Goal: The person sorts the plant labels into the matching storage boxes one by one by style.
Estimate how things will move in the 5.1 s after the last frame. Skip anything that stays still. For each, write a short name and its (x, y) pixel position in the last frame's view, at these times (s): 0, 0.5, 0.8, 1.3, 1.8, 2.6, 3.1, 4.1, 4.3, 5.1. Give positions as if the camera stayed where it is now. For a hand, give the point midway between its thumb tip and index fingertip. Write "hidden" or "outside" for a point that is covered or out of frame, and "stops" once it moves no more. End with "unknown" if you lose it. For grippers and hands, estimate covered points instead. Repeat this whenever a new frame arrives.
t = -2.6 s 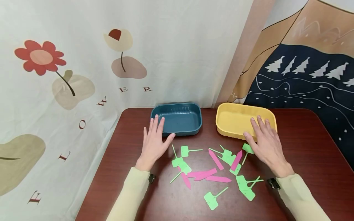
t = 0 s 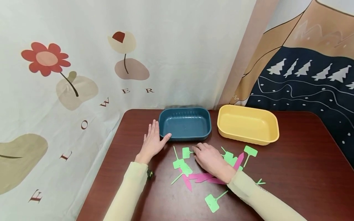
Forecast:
green T-shaped plant label: (189, 152) (189, 153) (189, 154) (191, 148) (190, 131) (185, 130) (188, 133) stops
right hand: (190, 153) (195, 152) (196, 152) (198, 147) (196, 132) (189, 127) (191, 128) (239, 152) (237, 156) (212, 174)

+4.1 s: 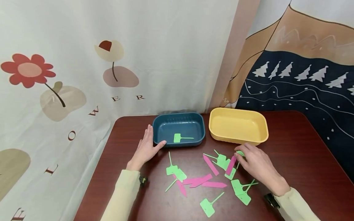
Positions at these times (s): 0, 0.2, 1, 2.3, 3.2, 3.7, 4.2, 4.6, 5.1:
pink arrow-shaped plant label: (201, 180) (201, 180) (201, 180) (203, 182) (210, 166) (227, 145) (234, 130) (232, 126) (231, 130)
right hand: (231, 154) (229, 157) (205, 178) (202, 183) (210, 168) (227, 149) (234, 132) (232, 128) (229, 126)

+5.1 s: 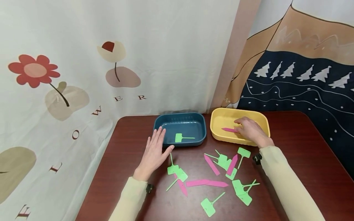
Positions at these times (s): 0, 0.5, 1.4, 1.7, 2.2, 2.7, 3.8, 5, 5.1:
green T-shaped plant label: (211, 204) (211, 204) (211, 204) (211, 204) (211, 204) (211, 204) (210, 200) (208, 189) (207, 186)
right hand: (230, 126) (230, 128) (238, 146) (241, 157) (230, 175) (213, 196) (212, 196) (210, 189) (210, 186)

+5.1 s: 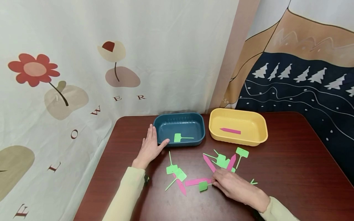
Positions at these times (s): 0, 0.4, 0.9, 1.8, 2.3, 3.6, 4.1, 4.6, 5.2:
green T-shaped plant label: (206, 185) (203, 166) (192, 145) (183, 132) (180, 135) stops
right hand: (209, 185) (205, 167) (194, 148) (184, 133) (184, 134) (204, 136) (218, 141) (233, 152) (246, 176)

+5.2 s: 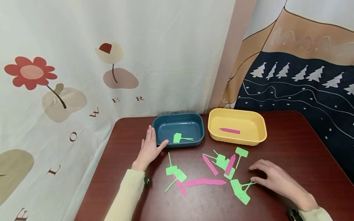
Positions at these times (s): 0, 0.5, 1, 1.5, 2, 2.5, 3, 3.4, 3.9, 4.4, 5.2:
green T-shaped plant label: (240, 185) (240, 185) (240, 185) (240, 184) (238, 177) (227, 166) (217, 156) (205, 146) (194, 140) (186, 135) (179, 135)
right hand: (246, 176) (248, 185) (248, 184) (248, 183) (248, 177) (236, 169) (225, 160) (213, 152) (202, 143) (192, 138) (184, 135)

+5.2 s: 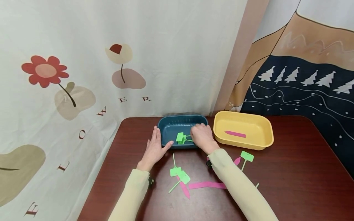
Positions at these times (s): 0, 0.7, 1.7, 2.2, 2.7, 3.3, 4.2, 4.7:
green T-shaped plant label: (248, 198) (248, 198) (248, 198) (248, 198) (248, 198) (248, 198) (246, 186) (246, 185)
right hand: (189, 136) (193, 133) (219, 145) (231, 153) (240, 179) (249, 190) (247, 184) (253, 183)

